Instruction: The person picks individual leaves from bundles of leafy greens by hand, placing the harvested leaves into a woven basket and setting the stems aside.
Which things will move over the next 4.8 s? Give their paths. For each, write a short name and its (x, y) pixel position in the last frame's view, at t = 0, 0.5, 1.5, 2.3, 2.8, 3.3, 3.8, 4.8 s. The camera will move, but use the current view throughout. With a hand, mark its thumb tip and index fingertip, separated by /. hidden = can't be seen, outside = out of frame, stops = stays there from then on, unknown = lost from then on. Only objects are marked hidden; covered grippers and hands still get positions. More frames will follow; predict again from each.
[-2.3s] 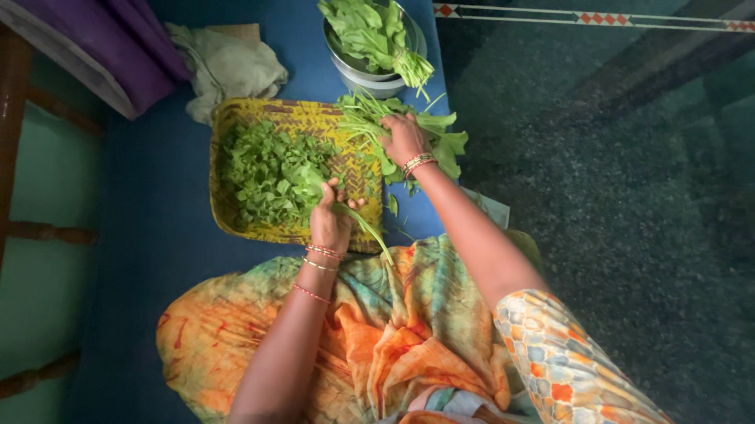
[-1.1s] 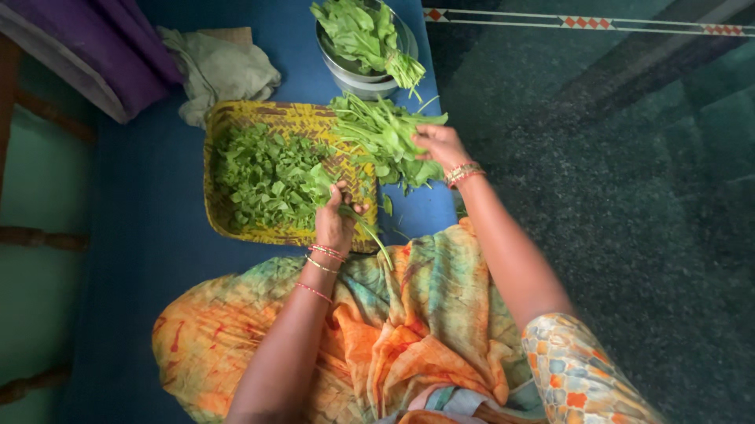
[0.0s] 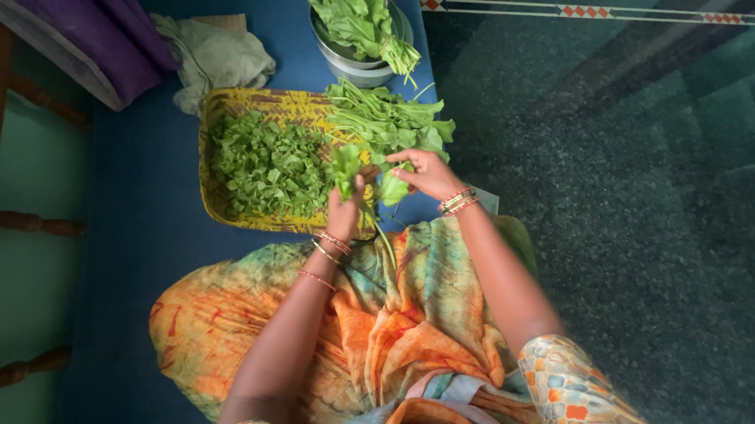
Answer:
bunch of leafy greens: (348, 177) (359, 181) (339, 186) (338, 186) (341, 167) (315, 157) (345, 168) (327, 160)
long-stemmed green leaf: hidden hidden hidden (430, 126) (401, 179) (418, 174) hidden hidden
left hand: (361, 177)/(369, 172) (373, 190)/(370, 184) (355, 187)/(359, 182) (355, 185)/(356, 186) (344, 166)/(364, 164) (318, 163)/(329, 169) (342, 174)/(353, 171) (330, 170)/(345, 169)
right hand: (392, 175)/(386, 162) (380, 173)/(379, 170) (363, 128)/(358, 111) (445, 123)/(445, 111) (427, 183)/(422, 175) (433, 172)/(432, 164) (359, 206)/(355, 197) (428, 163)/(426, 153)

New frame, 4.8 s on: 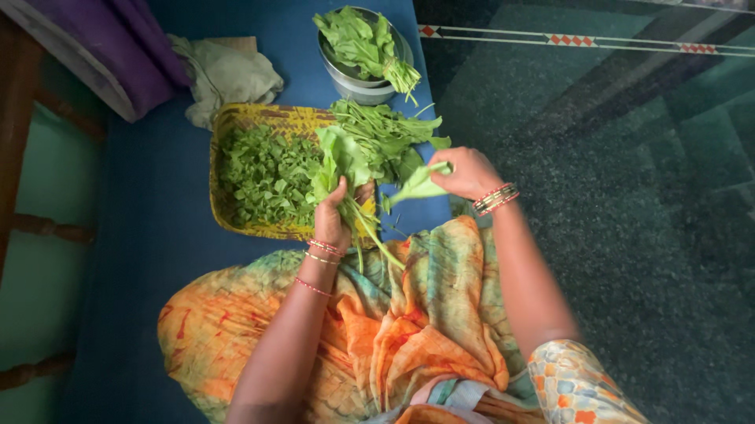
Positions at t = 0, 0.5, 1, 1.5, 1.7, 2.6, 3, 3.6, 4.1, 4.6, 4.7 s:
bunch of leafy greens: (337, 171) (354, 181) (334, 167) (354, 172) (353, 180) (339, 170) (345, 166) (336, 175) (312, 173) (275, 172) (266, 182)
broad green leaf: (420, 184) (369, 156) hidden hidden hidden hidden hidden hidden hidden hidden hidden
left hand: (340, 180)/(355, 180) (360, 184)/(373, 185) (335, 174)/(355, 166) (347, 190)/(360, 185) (360, 190)/(369, 195) (343, 179)/(357, 152) (355, 184)/(359, 172) (335, 172)/(353, 163) (330, 171)/(335, 155) (289, 165)/(298, 154) (277, 168)/(287, 160)
right hand: (434, 177)/(433, 168) (367, 164)/(368, 138) (366, 213)/(374, 210) (382, 166)/(375, 161) (366, 169)/(369, 172) (366, 183)/(366, 180) (357, 190)/(366, 184) (369, 192)/(377, 192) (367, 192)/(365, 183) (324, 210)/(328, 202) (326, 217)/(329, 210)

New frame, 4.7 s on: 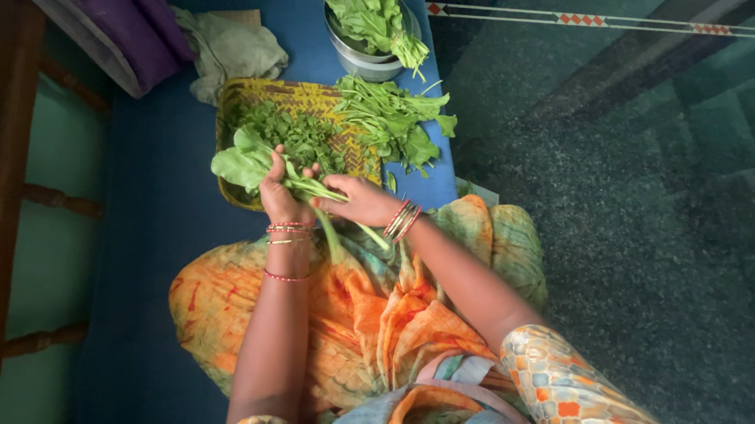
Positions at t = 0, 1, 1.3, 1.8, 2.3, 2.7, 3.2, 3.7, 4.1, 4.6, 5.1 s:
bunch of leafy greens: (260, 167) (265, 155) (271, 156) (291, 153) (251, 181) (253, 201) (252, 199) (261, 190) (235, 189) (191, 185) (212, 162)
green leaf with stalk: (445, 122) (438, 108) (407, 115) (313, 145) hidden hidden hidden hidden hidden hidden hidden
trimmed stem ends: hidden hidden hidden hidden hidden hidden hidden (340, 200) (383, 163) (490, 169) (472, 196)
left hand: (271, 153)/(281, 145) (295, 160)/(299, 147) (295, 157)/(304, 142) (310, 165)/(327, 166) (263, 159)/(274, 173) (259, 183)/(272, 179) (257, 180)/(274, 184) (274, 173)/(267, 175) (240, 172)/(254, 170) (205, 169)/(223, 168) (228, 150)/(241, 164)
right hand: (321, 203)/(325, 196) (434, 120)/(436, 114) (410, 133)/(413, 126) (323, 164)/(332, 118) (314, 215)/(311, 213) (333, 207)/(330, 206) (331, 194)/(331, 193) (330, 203)/(333, 202) (379, 168)/(376, 164) (488, 152)/(482, 160) (512, 177)/(510, 189)

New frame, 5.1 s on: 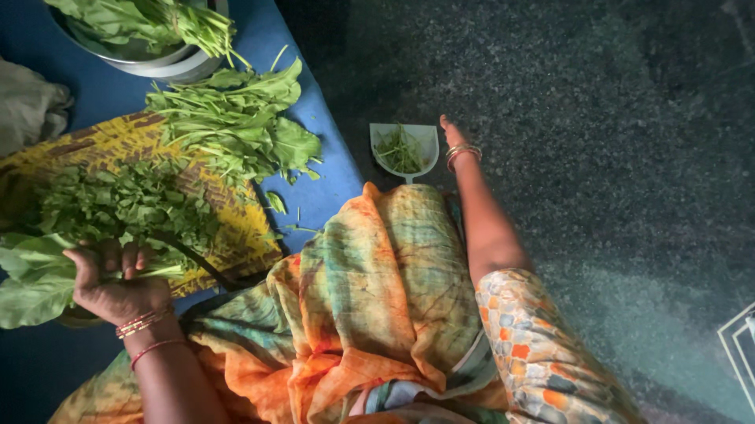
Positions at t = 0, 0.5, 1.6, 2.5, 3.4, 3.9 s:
bunch of leafy greens: (47, 277) (104, 265) (130, 228) (202, 233) (211, 225) (211, 231)
left hand: (62, 253)/(91, 258) (96, 246)/(113, 233) (123, 239)/(147, 222) (219, 251)/(186, 223) (212, 243)/(199, 221) (205, 237)/(198, 235)
right hand: (435, 115)/(440, 126) (375, 113)/(379, 138) (167, 208)/(166, 202) (210, 221)/(209, 218) (224, 213)/(223, 209) (220, 216)/(218, 211)

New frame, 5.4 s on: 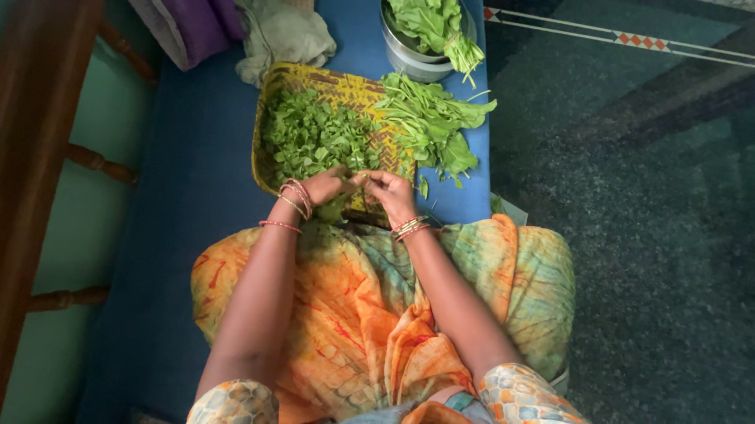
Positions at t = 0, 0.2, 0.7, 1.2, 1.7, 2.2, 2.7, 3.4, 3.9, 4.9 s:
bunch of leafy greens: (344, 188) (350, 181) (354, 186) (339, 184) (348, 183) (347, 187) (332, 180) (345, 175) (345, 183) (343, 168)
left hand: (361, 181)/(350, 182) (356, 197)/(341, 166) (349, 190)/(340, 165) (347, 178)/(341, 163) (360, 204)/(346, 166) (352, 193)/(341, 175) (345, 182)/(337, 164) (354, 182)/(344, 162) (345, 189)/(332, 164) (349, 176)/(337, 168)

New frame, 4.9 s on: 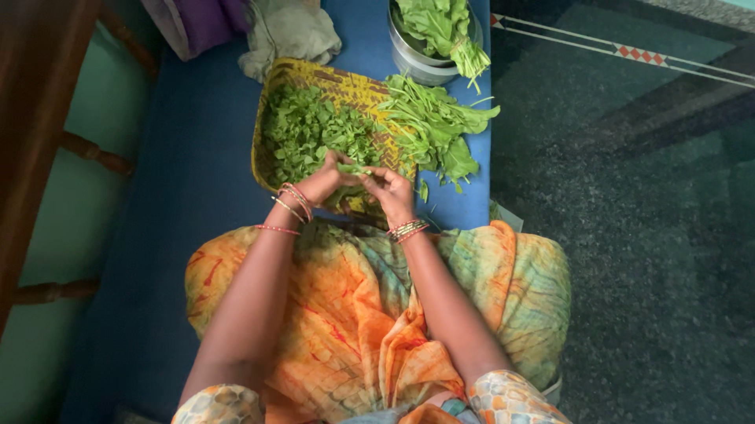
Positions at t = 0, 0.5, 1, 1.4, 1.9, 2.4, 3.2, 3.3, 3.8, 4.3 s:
bunch of leafy greens: (352, 170) (359, 174) (353, 172) (357, 182) (360, 173) (358, 190) (365, 180) (366, 183) (368, 175) (364, 176)
left hand: (357, 178)/(345, 169) (349, 177)/(342, 151) (350, 172)/(325, 152) (357, 179)/(348, 180) (357, 174)/(343, 156) (352, 190)/(332, 175) (367, 181)/(351, 168) (365, 184)/(345, 176) (364, 175)/(340, 162) (354, 170)/(332, 161)
right hand: (363, 180)/(363, 169) (367, 164)/(363, 158) (374, 165)/(373, 157) (360, 193)/(358, 172) (368, 173)/(369, 165) (368, 182)/(368, 179) (374, 178)/(371, 180) (375, 184)/(375, 185) (374, 178)/(373, 171) (376, 173)/(375, 178)

